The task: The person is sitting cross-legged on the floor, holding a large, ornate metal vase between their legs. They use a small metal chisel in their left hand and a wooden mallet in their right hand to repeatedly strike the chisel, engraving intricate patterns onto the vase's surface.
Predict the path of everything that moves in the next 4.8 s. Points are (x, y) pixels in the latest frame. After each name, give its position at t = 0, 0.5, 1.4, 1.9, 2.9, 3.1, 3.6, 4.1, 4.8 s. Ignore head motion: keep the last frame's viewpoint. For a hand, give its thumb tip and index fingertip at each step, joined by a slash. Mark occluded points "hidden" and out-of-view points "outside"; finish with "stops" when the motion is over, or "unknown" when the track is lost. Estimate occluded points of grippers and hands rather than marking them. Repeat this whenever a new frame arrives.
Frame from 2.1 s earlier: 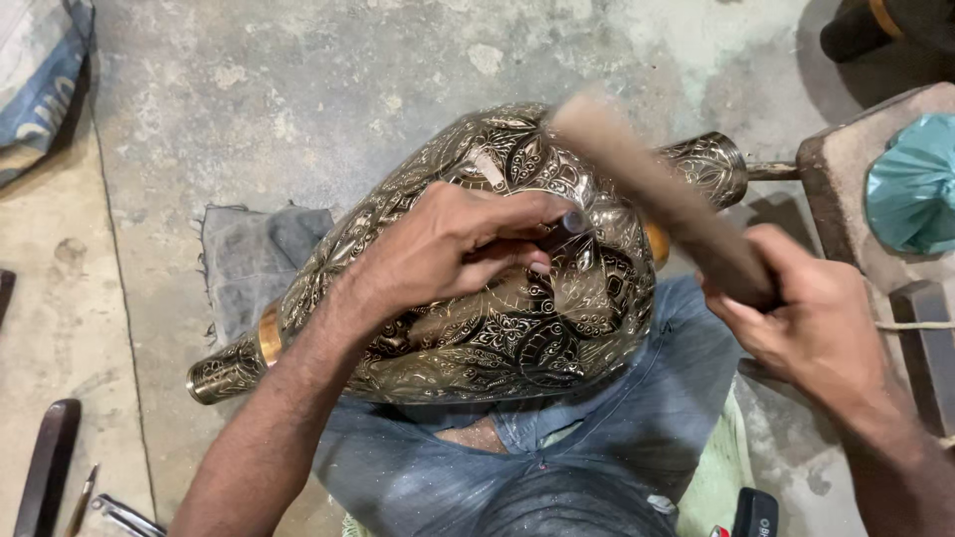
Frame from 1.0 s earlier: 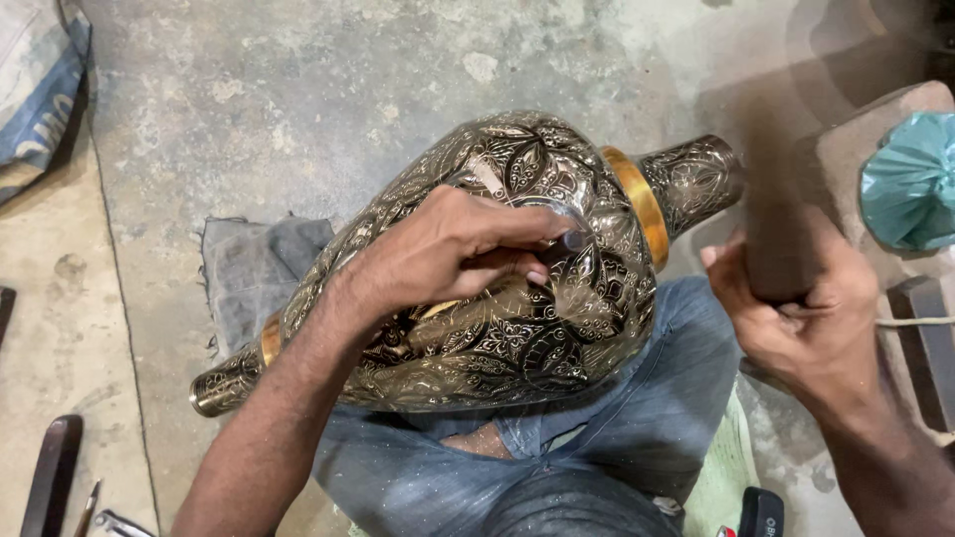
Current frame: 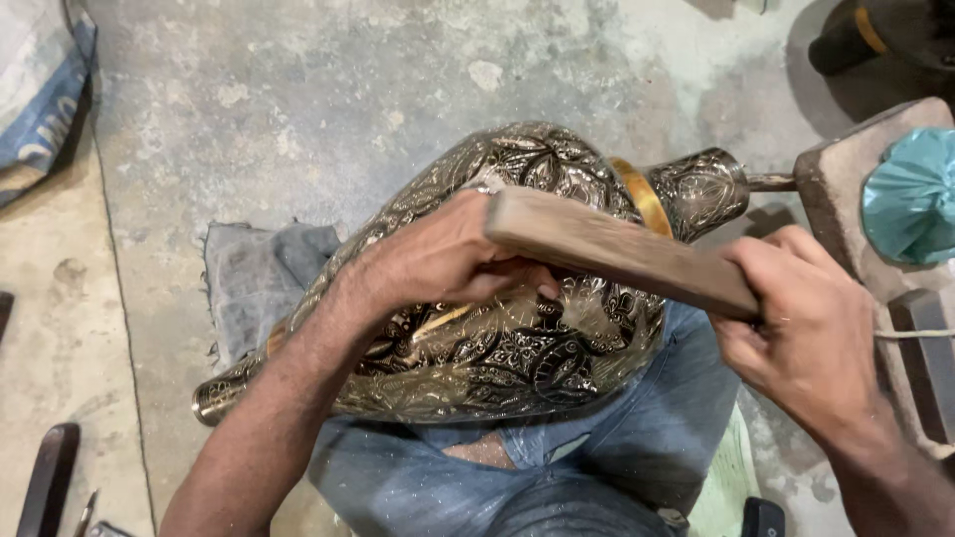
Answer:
wooden mallet stick: (627, 257) (652, 251) (763, 236) (673, 234) (722, 212) (708, 201) (664, 91) (627, 156) (584, 151)
small metal chisel: hidden hidden (576, 258) (603, 256) (517, 199) (520, 228) (525, 245) (533, 249) (524, 251)
left hand: (549, 278)/(567, 269) (553, 274)/(589, 251) (546, 267)/(567, 258) (574, 276)/(615, 245) (536, 227)/(534, 183) (540, 251)/(527, 216) (536, 263)/(533, 228) (530, 264)/(539, 253) (532, 273)/(532, 252)
right hand: (739, 313)/(731, 273) (745, 306)/(740, 266) (767, 292)/(777, 258) (768, 299)/(762, 265) (760, 294)/(776, 260) (784, 275)/(788, 231) (796, 139)/(772, 104) (777, 178)/(747, 133) (738, 183)/(721, 148)

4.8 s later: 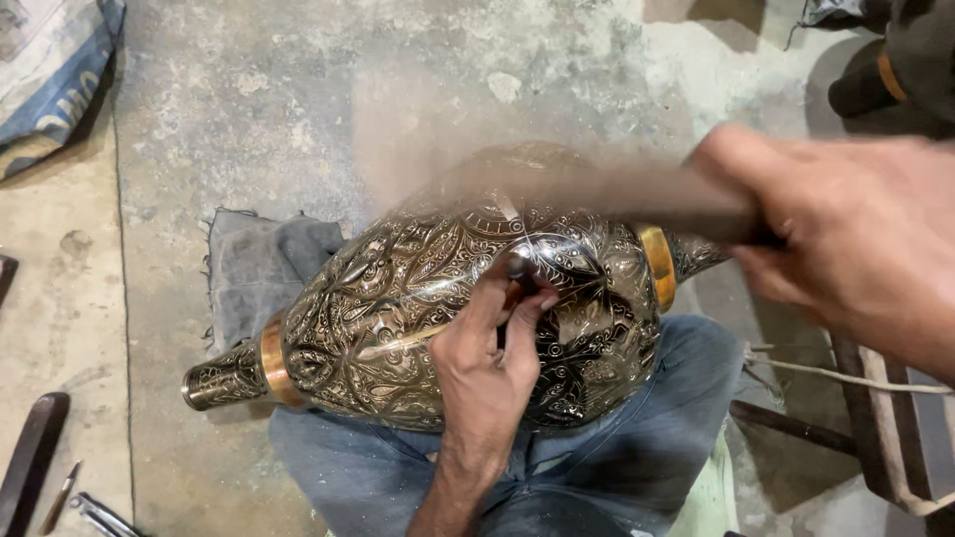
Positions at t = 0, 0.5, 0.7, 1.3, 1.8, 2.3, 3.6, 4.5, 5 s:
wooden mallet stick: (589, 182) (544, 238) (536, 237) (561, 195) (557, 260) (616, 235) (638, 246) (632, 259) (698, 205)
small metal chisel: (521, 274) (526, 287) (526, 288) (528, 281) (531, 285) (534, 289) (559, 287) (562, 300) (571, 288)
left hand: (527, 297)/(528, 277) (521, 301)/(533, 278) (524, 299)/(535, 282) (523, 300)/(539, 290) (531, 307)/(543, 296) (526, 302)/(543, 278) (538, 294)/(564, 273) (544, 308)/(569, 280) (556, 317)/(571, 284)
right hand: (738, 231)/(724, 194) (723, 237)/(688, 198) (734, 242)/(698, 203) (732, 251)/(716, 212) (723, 258)/(693, 208) (764, 274)/(755, 224) (788, 290)/(770, 258) (765, 291)/(750, 263) (767, 307)/(743, 256)

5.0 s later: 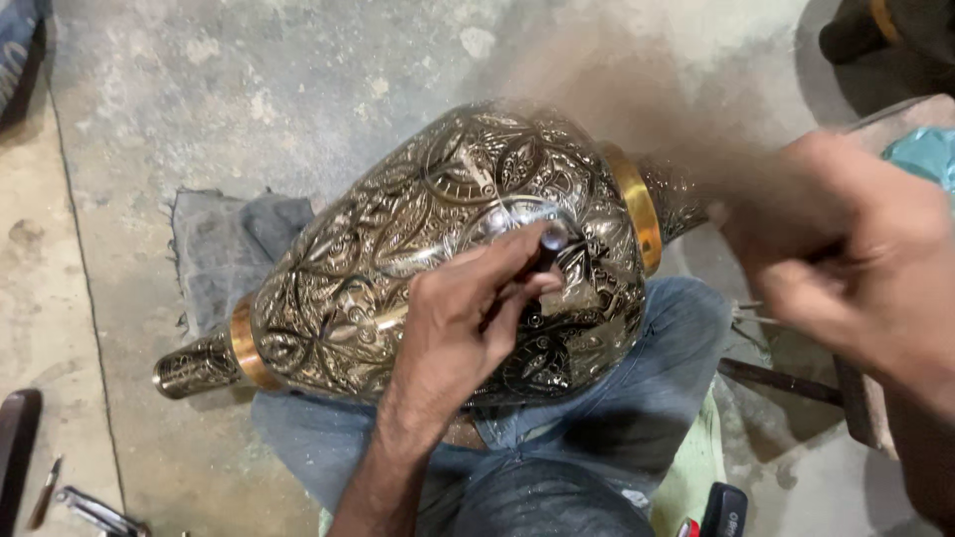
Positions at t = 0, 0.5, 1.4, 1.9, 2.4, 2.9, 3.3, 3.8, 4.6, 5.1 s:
wooden mallet stick: (679, 142) (699, 149) (695, 399) (603, 474) (596, 490) stops
small metal chisel: (548, 246) (541, 256) (203, 480) (260, 462) (196, 519) (196, 492) (121, 412) (128, 384) hidden hidden
left hand: (534, 278)/(548, 241) (535, 279)/(543, 252) (212, 448)/(184, 448) (285, 437)/(261, 421) (189, 479)/(162, 482) (219, 430)/(173, 448) (50, 370)/(146, 318) (9, 362)/(105, 343) (92, 310)/(142, 318) (93, 312)/(167, 316)
right hand: (755, 255)/(730, 201) (761, 274)/(736, 222) (663, 420)/(644, 401) (652, 516)/(622, 452) (753, 219)/(760, 188) (785, 188)/(731, 167) (775, 150)/(727, 194) (783, 138)/(741, 151) (737, 109)/(711, 127) (738, 122)/(712, 157)

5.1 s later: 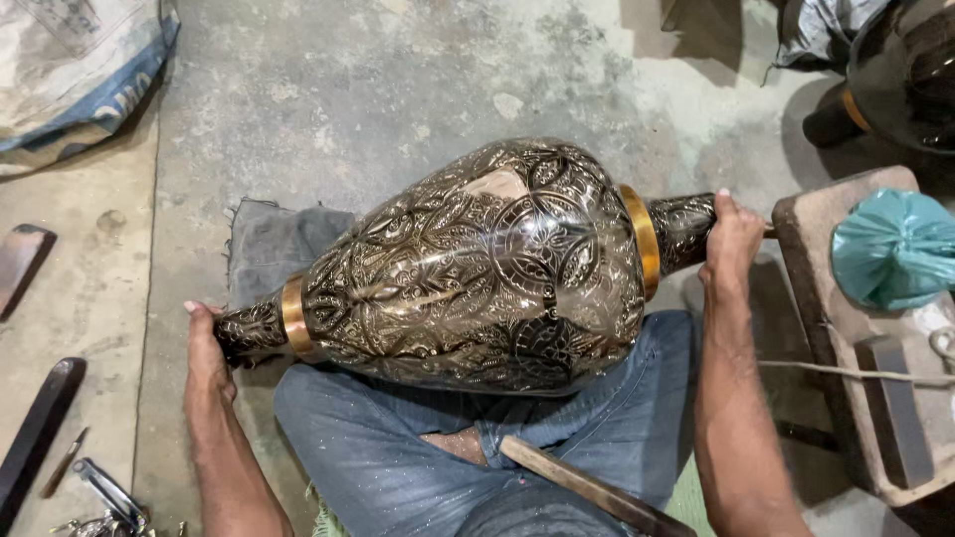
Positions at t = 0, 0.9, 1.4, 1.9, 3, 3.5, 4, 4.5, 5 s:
ornate engraved metal vase: (480, 272) (464, 300) stops
wooden mallet stick: (594, 489) (584, 522) (661, 461) (639, 436) (625, 430) (645, 414) (630, 422) (711, 489) (720, 501)
small metal chisel: hidden (365, 300) (566, 353) (578, 387) hidden (595, 398) (591, 402) (589, 405) (590, 393)
left hand: (178, 266)/(228, 284) (370, 319)/(367, 293) (544, 362)/(580, 351) (556, 382)/(596, 385) (556, 384)/(577, 396) (565, 376)/(598, 387) (571, 377)/(610, 402) (569, 407)/(598, 398) (559, 378)/(591, 381)
right hand: (721, 160)/(701, 190) outside/(625, 532) (642, 530)/(638, 505) (631, 497)/(656, 478) (663, 483)/(677, 473) (631, 473)/(653, 444) (623, 474)/(638, 471) (634, 480)/(652, 476) (641, 475)/(654, 482)

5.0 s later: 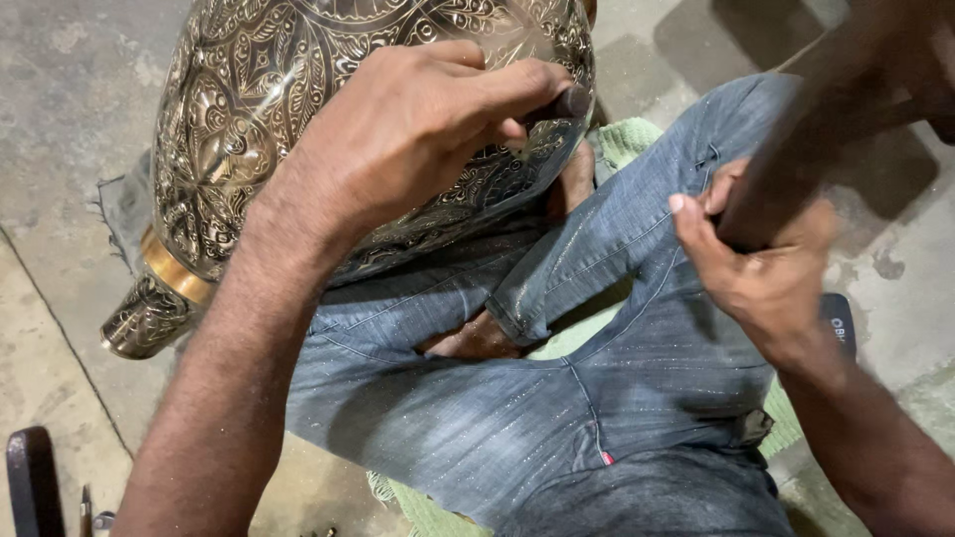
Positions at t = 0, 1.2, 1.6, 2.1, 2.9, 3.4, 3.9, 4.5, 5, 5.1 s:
wooden mallet stick: (813, 119) (605, 108) (706, 158) (665, 93) (671, 79) (638, 101) (654, 80) (643, 5) outside outside
small metal chisel: (558, 106) hidden (550, 109) (548, 110) (544, 111) (536, 111) outside (500, 50) (503, 51) (509, 57)
left hand: (506, 112)/(551, 86) (521, 124)/(513, 112) (517, 122)/(544, 90) (508, 118)/(543, 90) (504, 128)/(538, 86) (486, 102)/(531, 91) (434, 28)/outside (501, 76)/(509, 13) (506, 81)/(501, 24) (510, 78)/(512, 30)
right hand: (684, 207)/(705, 208) (665, 211)/(694, 193) (658, 188)/(682, 184) (674, 196)/(682, 178) (687, 183)/(697, 170) (691, 165)/(713, 160) (681, 199)/(708, 167) (765, 98)/(795, 41) (769, 55)/(783, 5) (776, 56)/(780, 1)

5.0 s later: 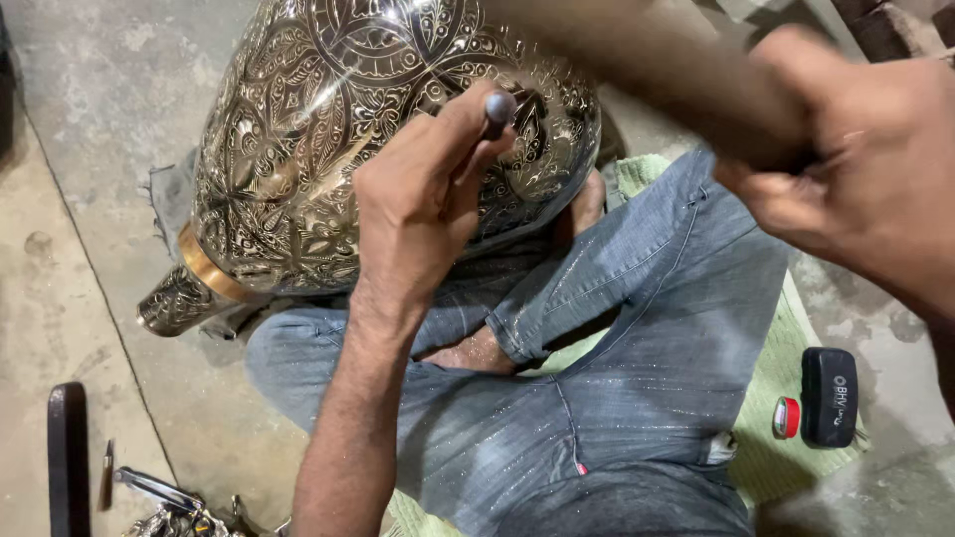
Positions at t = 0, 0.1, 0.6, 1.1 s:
wooden mallet stick: (657, 72) (594, 70) (671, 72) (658, 74)
left hand: (499, 139)/(494, 94) (502, 137)/(503, 100) (503, 139)/(496, 95) (499, 152)/(501, 114)
right hand: (737, 143)/(751, 101) (741, 146)/(744, 101) (739, 148)/(753, 91) (716, 151)/(729, 104)

